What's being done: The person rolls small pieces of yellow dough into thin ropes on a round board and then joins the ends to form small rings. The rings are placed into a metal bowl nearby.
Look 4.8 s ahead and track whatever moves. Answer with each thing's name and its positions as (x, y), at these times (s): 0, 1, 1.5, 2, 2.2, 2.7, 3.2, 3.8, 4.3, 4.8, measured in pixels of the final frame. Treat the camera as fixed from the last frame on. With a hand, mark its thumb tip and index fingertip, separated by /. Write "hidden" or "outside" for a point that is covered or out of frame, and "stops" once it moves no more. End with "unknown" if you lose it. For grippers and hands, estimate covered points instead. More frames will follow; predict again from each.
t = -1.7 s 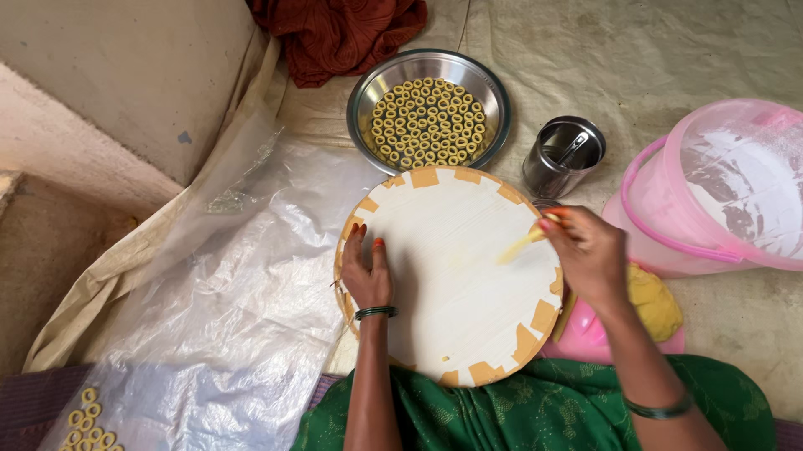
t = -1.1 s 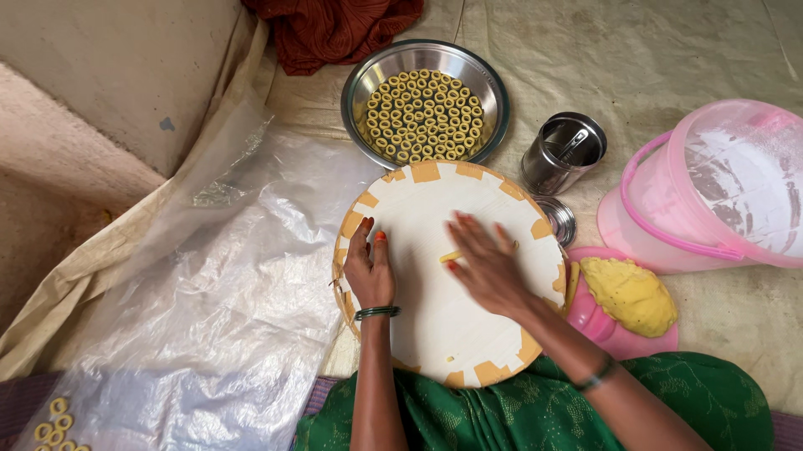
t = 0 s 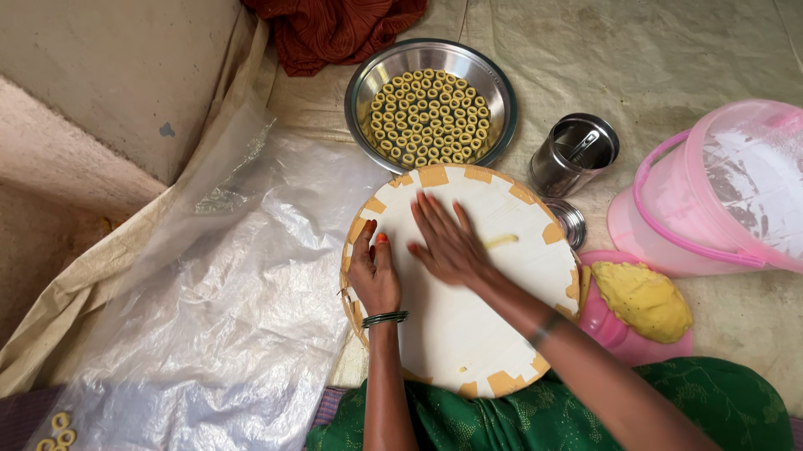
yellow dough rope: (479, 247) (462, 237) (492, 303) (458, 249) (465, 260) (481, 295) (470, 261) (472, 260) (484, 273) (473, 241)
right hand: (408, 244)/(417, 199) (391, 210)/(400, 168) (439, 366)/(439, 310) (398, 216)/(403, 180) (431, 236)/(435, 195) (468, 308)/(469, 259) (439, 237)/(445, 196) (453, 233)/(457, 193) (443, 309)/(442, 259) (404, 240)/(413, 196)

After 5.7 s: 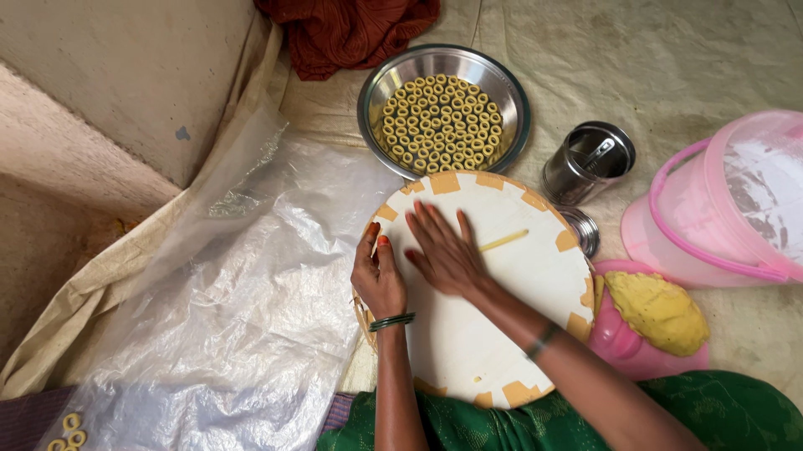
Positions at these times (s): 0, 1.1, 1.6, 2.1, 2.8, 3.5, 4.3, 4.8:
yellow dough rope: (478, 251) (472, 246) (499, 302) (468, 241) (495, 295) (497, 289) (493, 267) (501, 285)
right hand: (409, 252)/(413, 212) (408, 219)/(409, 183) (482, 346)/(484, 294) (426, 204)/(436, 165) (483, 324)/(479, 279) (491, 299)/(489, 255) (429, 267)/(429, 224) (425, 300)/(422, 255)

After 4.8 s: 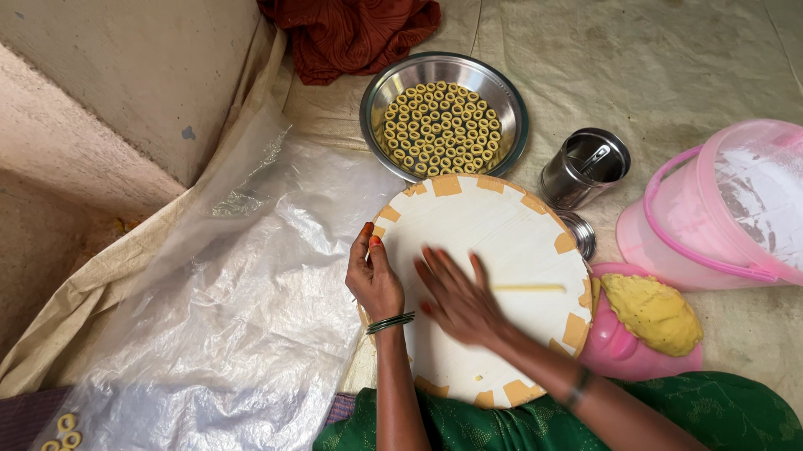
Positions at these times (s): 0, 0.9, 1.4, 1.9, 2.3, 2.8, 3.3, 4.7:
yellow dough rope: (499, 288) (502, 301) (485, 277) (485, 279) (471, 254) (493, 301) (466, 254) (493, 306)
right hand: (423, 303)/(421, 258) (422, 323)/(418, 279) (404, 294)/(398, 246) (395, 289)/(392, 242) (457, 216)/(460, 180) (511, 323)/(506, 277) (457, 206)/(464, 171) (525, 329)/(527, 281)

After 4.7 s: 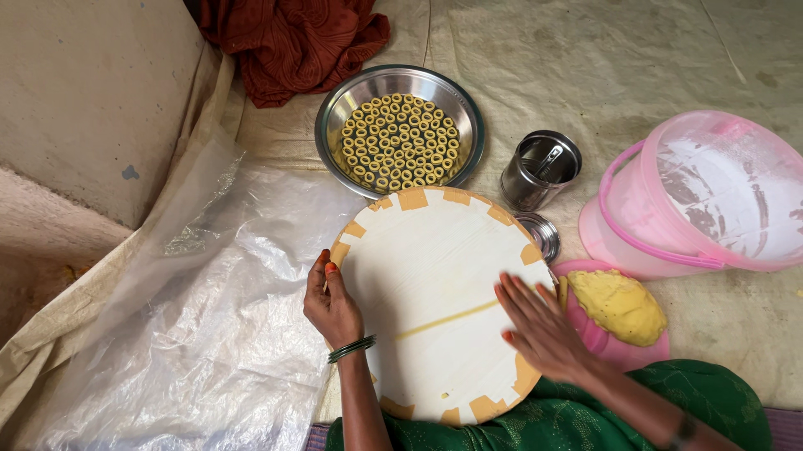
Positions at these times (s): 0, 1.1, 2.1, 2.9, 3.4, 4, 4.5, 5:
yellow dough rope: (469, 312) (469, 307) (471, 307) (469, 295) (455, 260) (473, 297) (446, 253) (475, 309)
left hand: (329, 265)/(324, 251) (328, 266)/(323, 252) (330, 261)/(325, 247) (336, 258)/(332, 243) (332, 258)/(328, 243) (330, 258)/(326, 242) (313, 264)/(313, 247) (310, 265)/(309, 247)
right hand: (502, 332)/(500, 284) (499, 322)/(497, 275) (457, 334)/(450, 286) (432, 315)/(420, 272) (380, 248)/(382, 209) (411, 345)/(399, 299) (354, 245)/(355, 206) (405, 383)/(393, 330)

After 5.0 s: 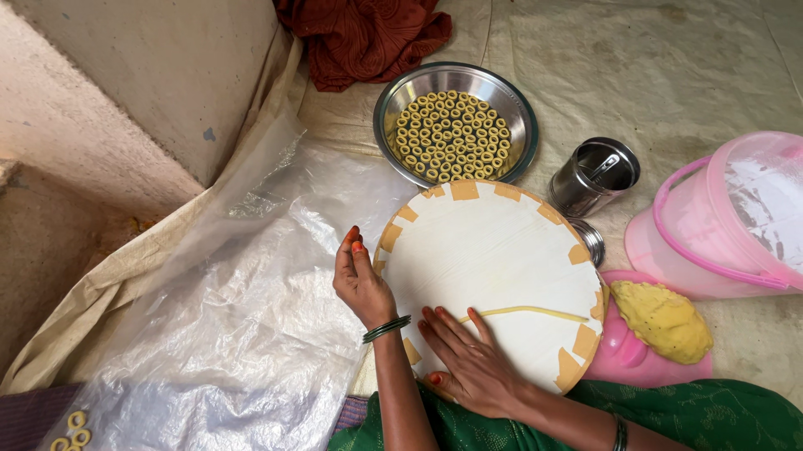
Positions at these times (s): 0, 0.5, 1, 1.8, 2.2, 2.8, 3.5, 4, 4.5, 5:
yellow dough rope: (508, 309) (479, 255) (486, 293) (478, 255) (487, 306) (483, 260) (481, 269) (480, 263) (484, 262) (480, 269)
left hand: (355, 246)/(354, 228) (351, 248)/(351, 232) (353, 246)/(353, 231) (349, 251)/(349, 236) (345, 250)/(345, 237) (342, 253)/(341, 239) (349, 253)/(347, 239) (421, 304)/(417, 271) (406, 288)/(407, 281) (391, 294)/(393, 282)
right hand: (431, 374)/(424, 321) (396, 237)/(393, 200) (483, 306)/(484, 262) (467, 224)/(468, 188) (505, 341)/(502, 292) (495, 215)/(496, 179) (493, 244)/(490, 208) (544, 263)/(540, 243) (560, 259)/(553, 250) (559, 262)/(551, 251)

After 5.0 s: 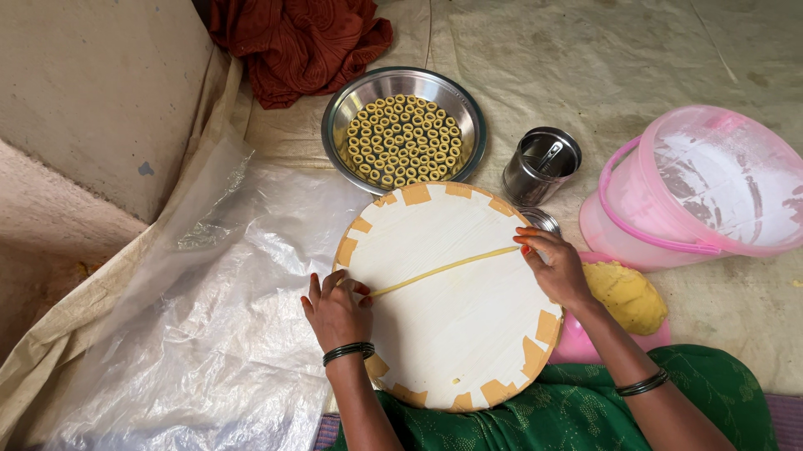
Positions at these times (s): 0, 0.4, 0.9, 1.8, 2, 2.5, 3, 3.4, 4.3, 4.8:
yellow dough rope: (448, 267) (443, 271) (443, 273) (442, 268) (449, 298) (433, 251) (449, 303) (433, 247) (444, 263) (458, 308)
left hand: (363, 303)/(364, 291) (350, 281)/(338, 265) (341, 272)/(331, 262) (346, 273)/(328, 266) (348, 273)/(331, 265) (342, 274)/(325, 271) (345, 274)/(330, 271) (343, 274)/(328, 272) (346, 273)/(331, 271) (347, 271)/(332, 267)
right hand: (524, 251)/(515, 241) (459, 243)/(454, 208) (458, 249)/(454, 211) (457, 243)/(454, 205) (482, 300)/(476, 256) (436, 197)/(441, 163) (479, 306)/(476, 262) (438, 195)/(443, 164) (419, 221)/(423, 186) (457, 317)/(452, 272)

